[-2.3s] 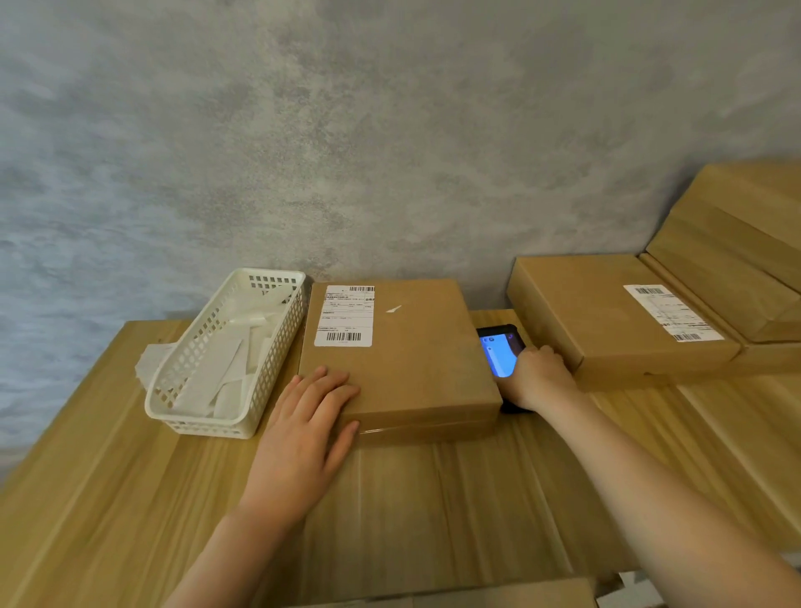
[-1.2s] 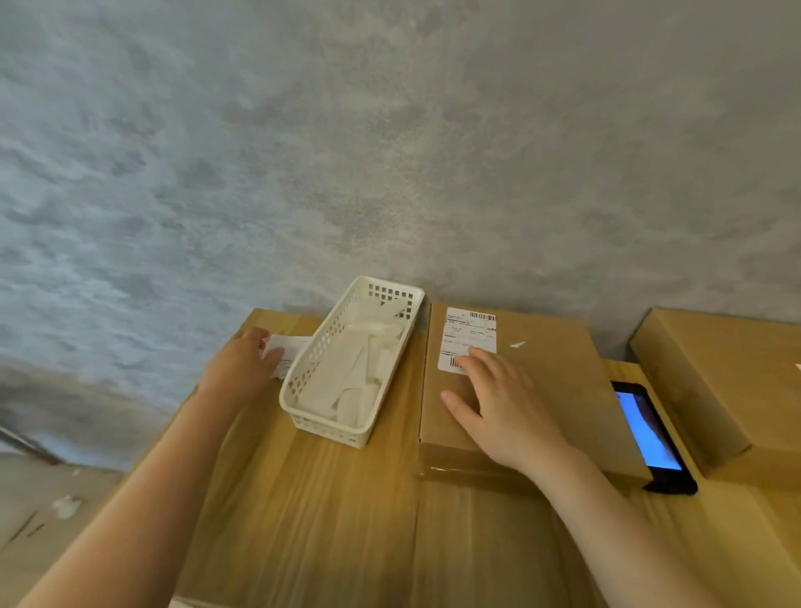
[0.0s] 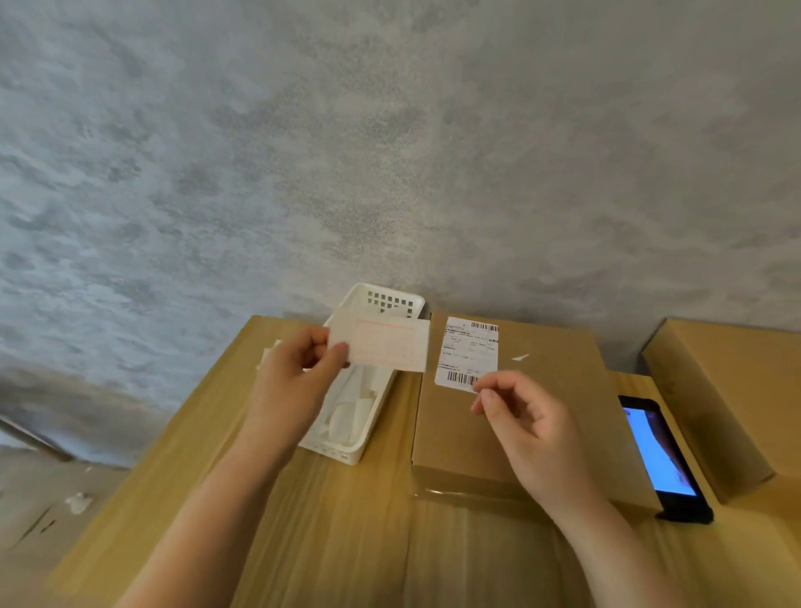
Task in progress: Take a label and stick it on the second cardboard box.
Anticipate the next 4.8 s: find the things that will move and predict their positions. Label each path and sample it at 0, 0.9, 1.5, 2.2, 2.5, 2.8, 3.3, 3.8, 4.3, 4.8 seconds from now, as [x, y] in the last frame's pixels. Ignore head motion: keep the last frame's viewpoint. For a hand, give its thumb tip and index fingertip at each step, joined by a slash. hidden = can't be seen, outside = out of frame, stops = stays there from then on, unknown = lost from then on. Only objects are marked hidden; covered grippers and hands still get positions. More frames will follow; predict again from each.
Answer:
white sticker label with red print: [379, 342] [469, 396] [484, 365] [472, 365] [488, 360] [476, 350] [475, 368] [468, 370] [458, 367] [438, 356]
left hand: [340, 343]/[347, 348] [420, 407]/[424, 394] [459, 417]/[466, 402] [452, 409]/[459, 398] [452, 409]/[465, 396] [445, 413]/[449, 407] [435, 413]/[436, 408] [425, 407]/[418, 413] [422, 407]/[425, 404] [424, 405]/[419, 404]
right hand: [484, 397]/[472, 394] [504, 409]/[493, 418] [468, 415]/[455, 419] [458, 413]/[446, 414] [455, 413]/[449, 417] [454, 413]/[448, 420] [439, 411]/[433, 416] [430, 408]/[421, 417] stops

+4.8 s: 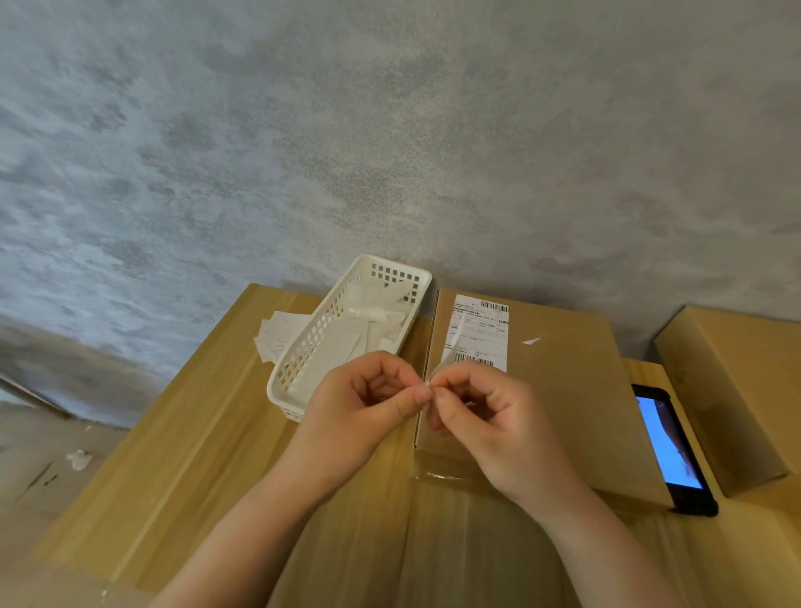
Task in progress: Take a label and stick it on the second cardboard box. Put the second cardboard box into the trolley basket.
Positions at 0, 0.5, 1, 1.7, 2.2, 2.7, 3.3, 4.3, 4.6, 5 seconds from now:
flat cardboard box with shipping label: [536, 389] [536, 389] [536, 389] [536, 389] [536, 389] [536, 389] [536, 389] [529, 396] [546, 395] [570, 432]
white sticker label with red print: [452, 341] [354, 341] [230, 338] [341, 338] [508, 410] [504, 420] [492, 424] [488, 422] [498, 430] [513, 541]
white label backing paper: hidden [426, 341] [410, 249] hidden hidden hidden hidden hidden hidden hidden
left hand: [431, 391]/[425, 389] [311, 338]/[317, 344] [210, 336]/[209, 344] [294, 366]/[291, 358] [469, 388]/[464, 385] [467, 408]/[471, 405] [462, 421]/[464, 397] [499, 423]/[465, 353] [510, 433]/[471, 355] [523, 548]/[458, 420]
right hand: [433, 393]/[423, 400] [464, 338]/[455, 347] [384, 281]/[391, 291] [412, 288]/[413, 331] [547, 418]/[551, 441] [528, 417]/[547, 430] [530, 429]/[524, 413] [588, 445]/[608, 379] [600, 452]/[626, 384] [660, 560]/[686, 417]

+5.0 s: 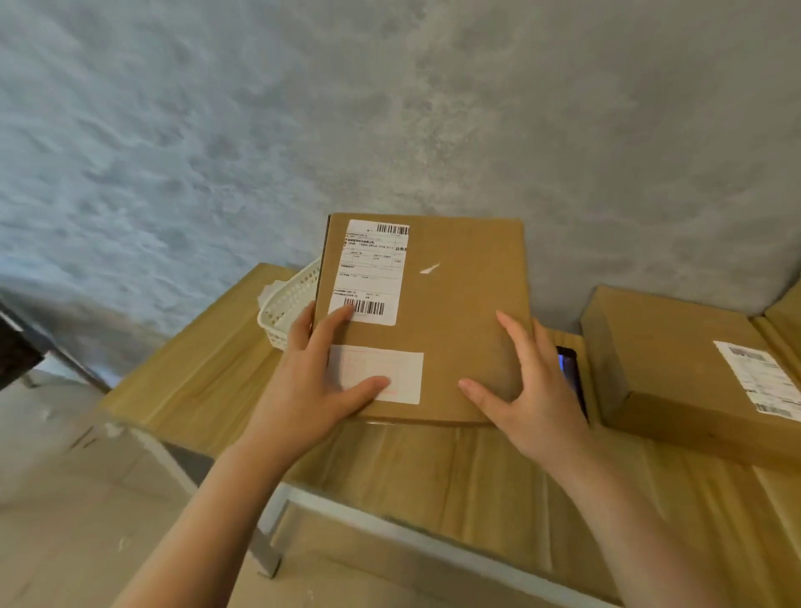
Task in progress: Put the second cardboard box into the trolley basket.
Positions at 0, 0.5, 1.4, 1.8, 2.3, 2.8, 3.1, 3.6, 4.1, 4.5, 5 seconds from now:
flat cardboard box with shipping label: [423, 316] [91, 356] outside outside outside outside outside outside outside outside outside
white sticker label with red print: [377, 374] [62, 446] outside outside outside hidden hidden hidden hidden hidden hidden
left hand: [384, 380]/[351, 302] [87, 447]/[0, 376] outside outside outside outside outside outside outside outside outside
right hand: [462, 384]/[498, 309] [178, 411]/[205, 314] outside outside outside outside outside outside outside outside outside

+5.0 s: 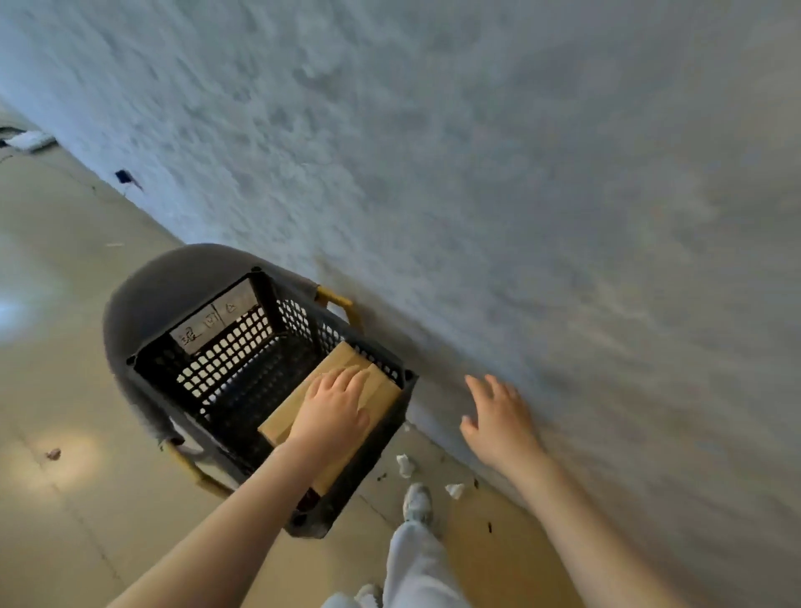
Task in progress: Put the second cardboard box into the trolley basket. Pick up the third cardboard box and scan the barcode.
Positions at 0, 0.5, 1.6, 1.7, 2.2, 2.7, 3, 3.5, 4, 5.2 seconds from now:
flat cardboard box with shipping label: [315, 395] [430, 524] hidden hidden hidden hidden hidden hidden hidden hidden
left hand: [373, 401]/[370, 362] outside/[800, 602] unknown
right hand: [463, 411]/[471, 371] outside unknown

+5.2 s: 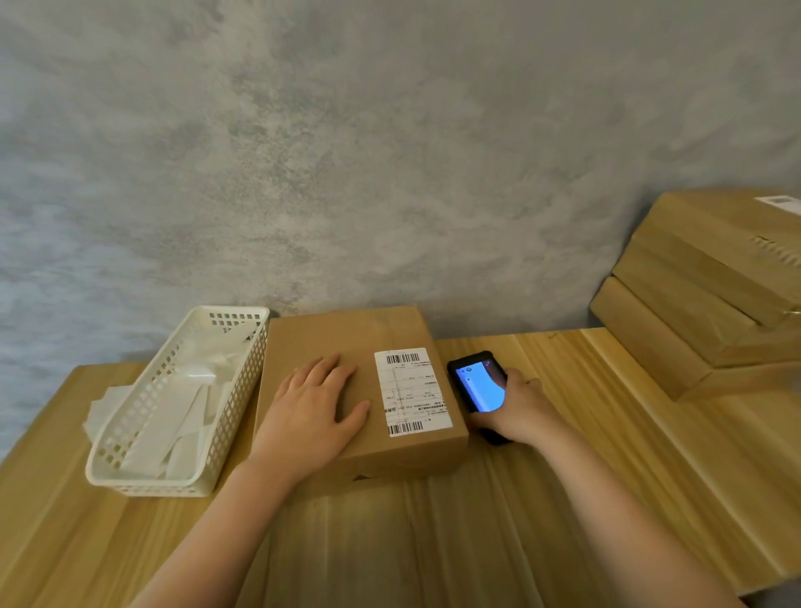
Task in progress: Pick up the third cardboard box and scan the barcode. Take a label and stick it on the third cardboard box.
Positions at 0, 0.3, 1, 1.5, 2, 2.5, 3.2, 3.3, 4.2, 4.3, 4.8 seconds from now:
black handheld barcode scanner: [484, 394] [492, 367] [477, 389] [490, 391] [504, 397] [507, 388] [492, 393] [477, 395] stops
white sticker label with red print: hidden hidden hidden hidden hidden hidden hidden hidden [134, 397] [134, 397] [119, 384]
left hand: [368, 400]/[354, 361] [368, 399]/[355, 358] [367, 399]/[353, 364] [367, 399]/[353, 361] [367, 400]/[354, 361] [367, 399]/[354, 362] [365, 386]/[361, 371] [358, 393]/[359, 366] [128, 400]/[114, 382] [133, 401]/[114, 381] [87, 380]/[93, 390]
right hand: [466, 418]/[501, 376] [474, 393]/[493, 358] [464, 418]/[483, 389] [475, 417]/[495, 392] [492, 423]/[509, 398] [486, 405]/[524, 385] [479, 375]/[504, 351] [446, 358]/[464, 327] [245, 417]/[254, 386] stops

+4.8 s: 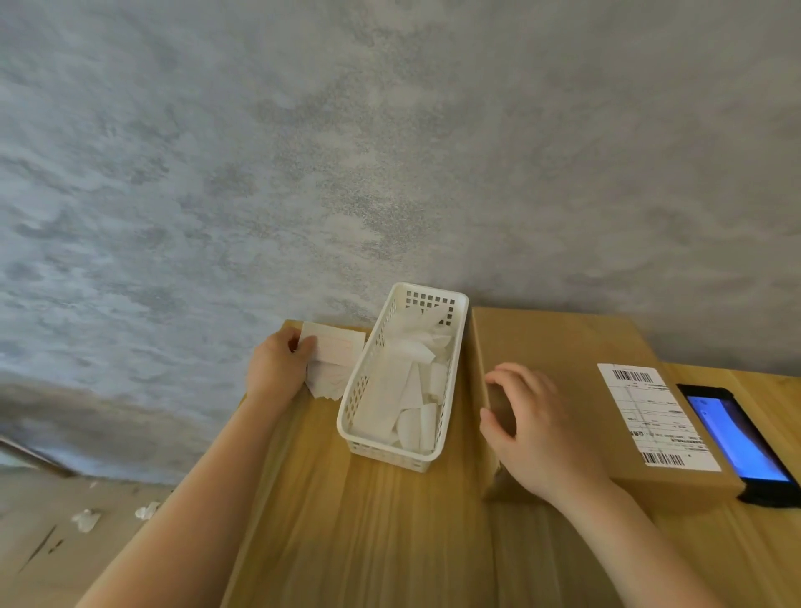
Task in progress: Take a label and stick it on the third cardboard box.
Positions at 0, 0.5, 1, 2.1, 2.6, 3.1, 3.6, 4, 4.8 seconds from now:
white sticker label with red print: [332, 345] [326, 348] [350, 314] [560, 397] [563, 401] [612, 415] [583, 396] [458, 407] [319, 374]
white label backing paper: hidden hidden hidden hidden hidden hidden hidden [508, 418] [415, 351]
left hand: [308, 337]/[309, 345] [301, 341]/[298, 342] [320, 306]/[324, 324] [546, 408]/[550, 401] [549, 412]/[552, 402] [570, 427]/[554, 394] [550, 441]/[560, 436] [417, 400]/[425, 403] [279, 372]/[291, 372]
right hand: [484, 410]/[485, 381] [483, 408]/[485, 380] [509, 384]/[501, 366] [618, 459]/[609, 464] [615, 462]/[604, 467] [605, 451]/[605, 459] [555, 438]/[551, 448] [540, 419]/[542, 435] [401, 376]/[415, 376]

